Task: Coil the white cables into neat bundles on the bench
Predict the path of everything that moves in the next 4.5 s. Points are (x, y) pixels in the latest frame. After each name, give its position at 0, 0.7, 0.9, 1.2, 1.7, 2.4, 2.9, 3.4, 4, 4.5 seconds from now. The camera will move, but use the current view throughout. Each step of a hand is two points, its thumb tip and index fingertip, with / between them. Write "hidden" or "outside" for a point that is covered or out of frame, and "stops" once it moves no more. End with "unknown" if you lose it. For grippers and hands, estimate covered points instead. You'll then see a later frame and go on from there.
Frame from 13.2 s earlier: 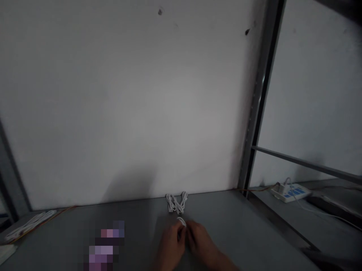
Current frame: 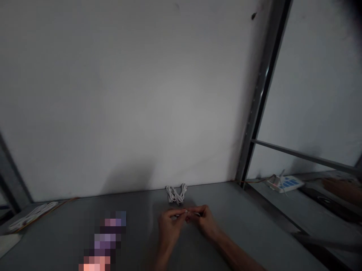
left hand: (186, 211)/(187, 212) (177, 213)/(186, 212) (179, 210)/(186, 213) (181, 210)/(186, 213) (186, 209)/(185, 210) (188, 209)/(187, 207) (186, 210)/(187, 207) (185, 209)/(186, 208) (188, 212)/(187, 206) (188, 214)/(187, 209)
right hand: (185, 211)/(183, 218) (186, 211)/(184, 215) (187, 213)/(185, 214) (187, 215)/(182, 209) (187, 214)/(186, 208) stops

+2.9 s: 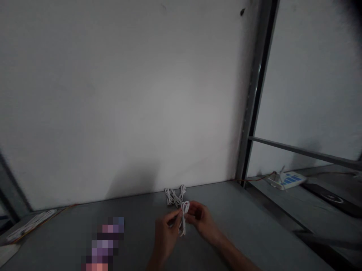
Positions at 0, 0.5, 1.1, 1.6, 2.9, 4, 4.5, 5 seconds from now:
white coiled cable: (184, 216) (184, 218) (183, 217) (183, 219) (186, 215) (167, 210) (159, 213) (152, 209)
left hand: (183, 213)/(185, 210) (183, 213)/(184, 211) (186, 215)/(185, 208) (185, 217)/(185, 211) (191, 223)/(189, 209) (158, 204)/(162, 205) (154, 213)/(156, 207) (148, 213)/(153, 209)
right hand: (182, 218)/(183, 211) (183, 218)/(183, 210) (184, 215)/(183, 210) (184, 217)/(183, 211) (184, 213)/(187, 212) (188, 212)/(189, 211) (190, 214)/(188, 216) (181, 215)/(182, 209)

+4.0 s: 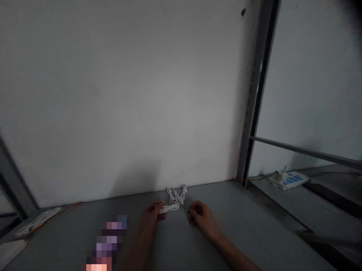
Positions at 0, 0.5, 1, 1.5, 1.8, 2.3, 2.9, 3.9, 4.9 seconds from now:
white coiled cable: (169, 209) (160, 211) (154, 208) (146, 208) (150, 209) stops
white coiled cable: (170, 196) (170, 196) (170, 196) (170, 196) (172, 200) (174, 207) (181, 216) (181, 210) (183, 211)
left hand: (160, 202)/(164, 204) (156, 211)/(158, 205) (150, 211)/(155, 207) (159, 209)/(164, 205) (171, 215)/(176, 206) (171, 217)/(173, 216) (181, 226)/(183, 224) (181, 215)/(183, 213) (184, 214)/(186, 214)
right hand: (190, 210)/(191, 210) (191, 212)/(190, 214) (182, 213)/(183, 207) (181, 208)/(173, 205) (183, 217)/(175, 208) (184, 210)/(179, 212) (180, 209)/(184, 220) (179, 214)/(180, 220) (183, 214)/(185, 218)

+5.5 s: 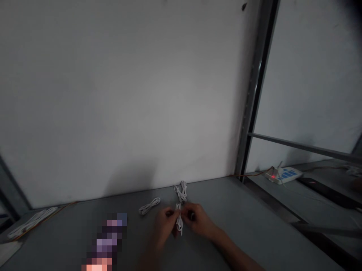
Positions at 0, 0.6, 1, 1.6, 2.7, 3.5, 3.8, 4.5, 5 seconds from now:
white coiled cable: (179, 218) (179, 218) (182, 212) (181, 208) (175, 218) (177, 220) (175, 220) (178, 217) (181, 215)
left hand: (182, 205)/(177, 219) (180, 206)/(177, 219) (177, 209)/(176, 204) (184, 213)/(185, 204) unknown

